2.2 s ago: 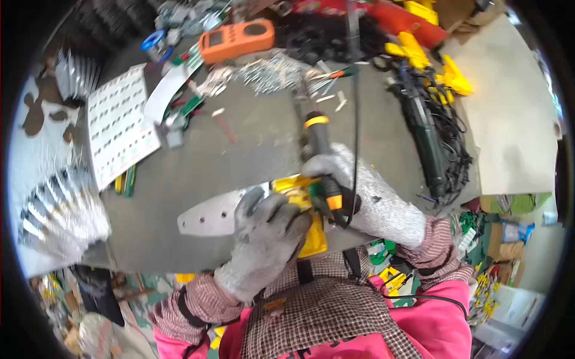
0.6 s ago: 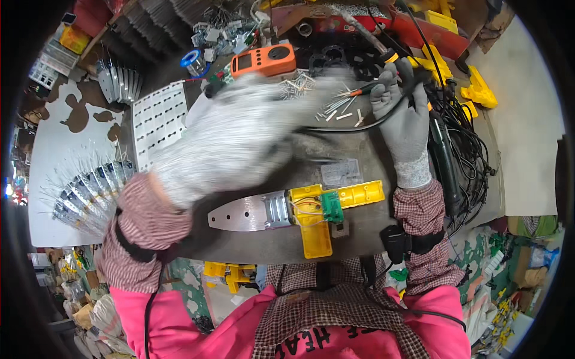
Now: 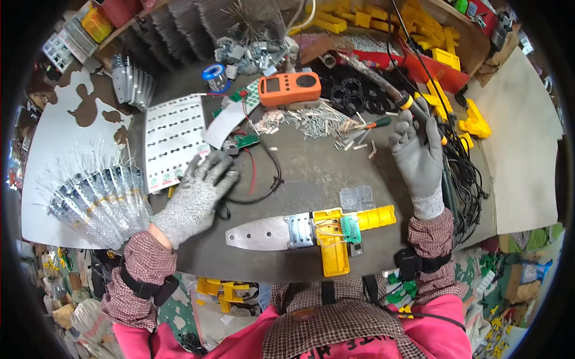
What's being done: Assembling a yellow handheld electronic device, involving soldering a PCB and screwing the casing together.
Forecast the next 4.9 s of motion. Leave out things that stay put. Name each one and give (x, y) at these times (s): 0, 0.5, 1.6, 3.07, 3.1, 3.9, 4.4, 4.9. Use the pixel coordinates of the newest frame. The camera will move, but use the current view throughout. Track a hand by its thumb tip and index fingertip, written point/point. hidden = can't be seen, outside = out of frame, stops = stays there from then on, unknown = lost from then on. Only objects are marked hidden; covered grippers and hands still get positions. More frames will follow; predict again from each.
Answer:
black and yellow soldering iron: (408, 104) (397, 110) (385, 140) (373, 155) (373, 155) (450, 174) (421, 195) (420, 196)
black power cord with plug: (252, 199) (235, 206) (224, 205) (224, 204) (224, 203) (229, 204) (229, 202) (224, 203)
left hand: (212, 198)/(235, 173) (272, 150)/(258, 125) (354, 181)/(358, 171) (353, 197)/(355, 185) (353, 198)/(354, 187) (342, 228)/(350, 212) (341, 229)/(344, 212) (344, 229)/(346, 214)
right hand: (436, 122)/(418, 98) (427, 128)/(410, 105) (379, 175)/(386, 160) (381, 183)/(388, 159) (380, 185)/(387, 161) (468, 173)/(454, 161) (444, 180)/(426, 181) (435, 186)/(424, 183)

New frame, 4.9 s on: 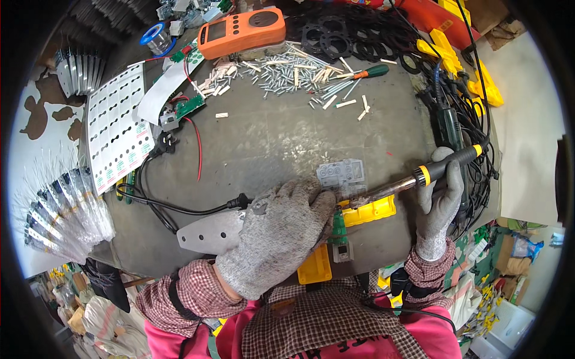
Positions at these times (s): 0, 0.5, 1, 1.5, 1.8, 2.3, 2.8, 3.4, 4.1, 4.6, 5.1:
black and yellow soldering iron: (426, 175) (428, 174) (429, 175) (465, 181) (415, 182) (393, 193) (392, 190) (397, 178) (379, 175) (447, 187) (426, 182)
left hand: (323, 221)/(325, 201) (327, 224)/(329, 199) (325, 223)/(328, 198) (324, 226)/(331, 198) (324, 224)/(328, 199) (327, 222)/(324, 201) (324, 223)/(325, 201) (340, 232)/(349, 215) (337, 231)/(339, 214) (321, 223)/(331, 207) (322, 222)/(332, 205)
right hand: (447, 164)/(432, 158) (433, 172)/(441, 156) (435, 172)/(440, 156) (483, 178)/(471, 153) (383, 247)/(404, 211) (364, 232)/(386, 226) (369, 230)/(391, 219) (370, 216)/(382, 210) (359, 219)/(375, 203) (459, 184)/(459, 171) (453, 168)/(433, 153)

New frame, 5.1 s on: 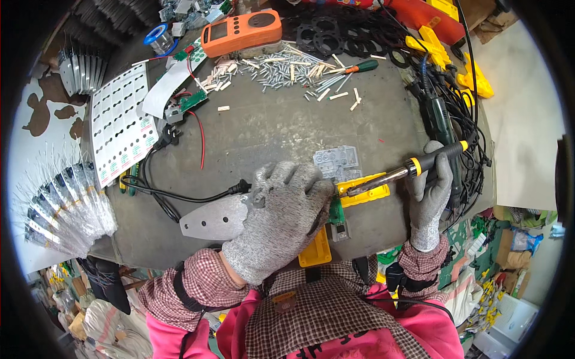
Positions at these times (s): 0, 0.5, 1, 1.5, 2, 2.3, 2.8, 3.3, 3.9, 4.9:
black and yellow soldering iron: (418, 166) (417, 165) (438, 163) (314, 10) (293, 1) stops
green circuit board: (336, 211) (336, 211) (336, 211) (336, 211) (336, 211) (334, 206) (300, 216) (305, 218) (302, 219) hidden
dark green electric screwdriver: (442, 128) (442, 128) (442, 128) (442, 128) (442, 128) (442, 128) (442, 128) (447, 134) (379, 42) (387, 250)
left hand: (320, 206)/(329, 189) (325, 214)/(331, 188) (323, 210)/(331, 191) (325, 210)/(330, 192) (326, 209)/(335, 187) (300, 245)/(307, 180) (294, 241)/(307, 180) (312, 248)/(320, 187) (313, 243)/(318, 194) (319, 215)/(324, 176)
right hand: (443, 153)/(423, 140) (443, 151)/(422, 140) (458, 155)/(444, 143) (324, 39)/(317, 16) (384, 214)/(361, 196) (350, 243)/(335, 230) (328, 248)/(311, 236) (452, 161)/(464, 136) (372, 40)/(390, 25) (481, 252)/(506, 126)

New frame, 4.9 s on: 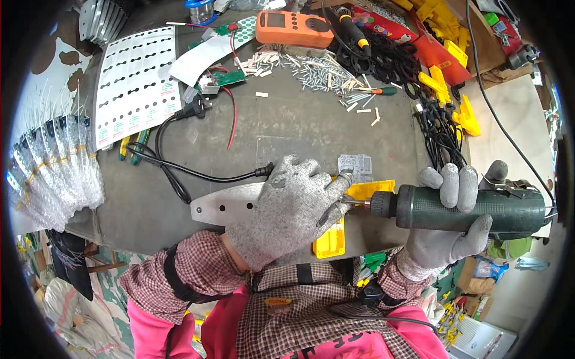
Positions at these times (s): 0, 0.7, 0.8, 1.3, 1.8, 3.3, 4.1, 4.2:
yellow device casing with metal blade: (304, 200) (305, 201) (304, 202) (301, 203) (308, 202) (310, 199) (280, 213) (280, 213)
black power cord with plug: (166, 164) (166, 164) (166, 164) (166, 164) (166, 164) (490, 44) (379, 64) (378, 63)
dark green electric screwdriver: (458, 210) (467, 229) (451, 225) (397, 243) (504, 179) hidden hidden hidden
white sheet of labels: (136, 84) (136, 84) (136, 84) (136, 84) (136, 84) (136, 84) (150, 69) (153, 66)
left hand: (339, 212)/(347, 177) (340, 238)/(343, 182) (340, 239)/(344, 182) (334, 243)/(345, 181) (330, 243)/(334, 182) (254, 222)/(272, 193) (142, 93)/(100, 58) (144, 95)/(105, 56)
right hand: (486, 228)/(500, 157) (485, 256)/(494, 186) (464, 268)/(487, 177) (357, 289)/(399, 228) (511, 197)/(483, 130) outside (310, 17)/(306, 20) (310, 20)/(308, 22)

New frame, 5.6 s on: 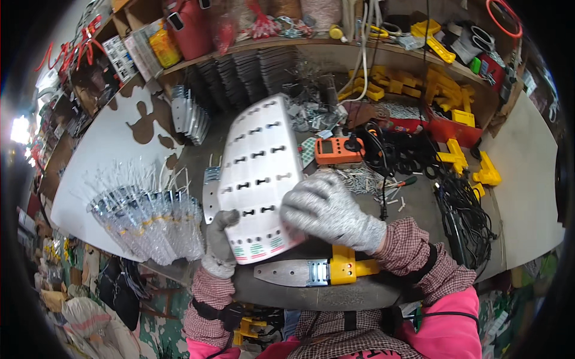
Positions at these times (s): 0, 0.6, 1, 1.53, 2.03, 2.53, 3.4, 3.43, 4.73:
yellow device casing with metal blade: (331, 271) (331, 268) (332, 270) (331, 269) (331, 269) (340, 286) (340, 254) stops
black power cord with plug: (382, 157) (382, 157) (382, 157) (382, 157) (382, 157) (381, 180) (444, 242) (402, 291) (402, 291)
green circuit board: hidden hidden hidden hidden hidden (349, 293) (350, 263) stops
white sheet of labels: (261, 178) (236, 184) stops
white label with red and green print: (295, 229) (361, 272) (345, 275) (346, 274) (344, 273) hidden hidden hidden hidden
small green and orange screwdriver: (401, 183) (401, 183) (401, 183) (401, 183) (401, 183) (401, 183) (401, 183) (403, 181) (375, 247)
left hand: (234, 211)/(252, 193) (313, 294)/(314, 256) (317, 296)/(318, 258) (312, 295)/(318, 256) (318, 294)/(316, 257) (332, 304)/(342, 272) (327, 279)/(328, 240) (328, 277)/(329, 239) (339, 293)/(352, 252)
right hand: (300, 226)/(284, 215) (370, 266)/(373, 265) (354, 271)/(357, 270) (354, 271)/(356, 268) (346, 275)/(351, 258) (355, 140)/(345, 133) (430, 197)/(425, 184) (424, 186)/(416, 174) (382, 254)/(378, 245)

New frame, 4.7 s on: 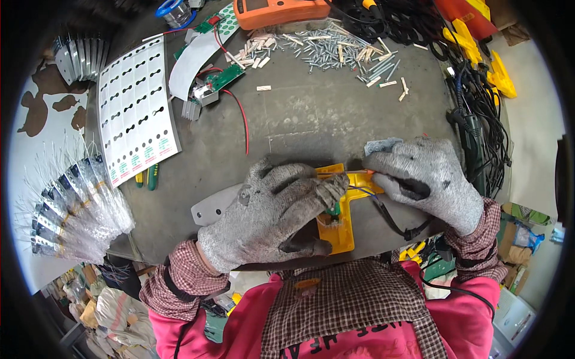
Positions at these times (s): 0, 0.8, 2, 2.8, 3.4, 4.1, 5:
green circuit board: (332, 205) (327, 203) (328, 199) (330, 195) (331, 191) (332, 203) (332, 201)
small green and orange screwdriver: (370, 171) (369, 217) (365, 201) (383, 201) (380, 207) (378, 201) (370, 202)
left hand: (318, 251)/(331, 186) (324, 252)/(327, 172) (313, 227)/(327, 166) (309, 231)/(327, 211) (307, 237)/(341, 207) (321, 210)/(332, 195) (317, 215)/(324, 197)
right hand: (381, 181)/(375, 167) (389, 232)/(366, 215) (391, 216)/(375, 198) (414, 218)/(387, 197) (403, 219)/(376, 207) (404, 214)/(378, 204) (399, 213)/(378, 204)

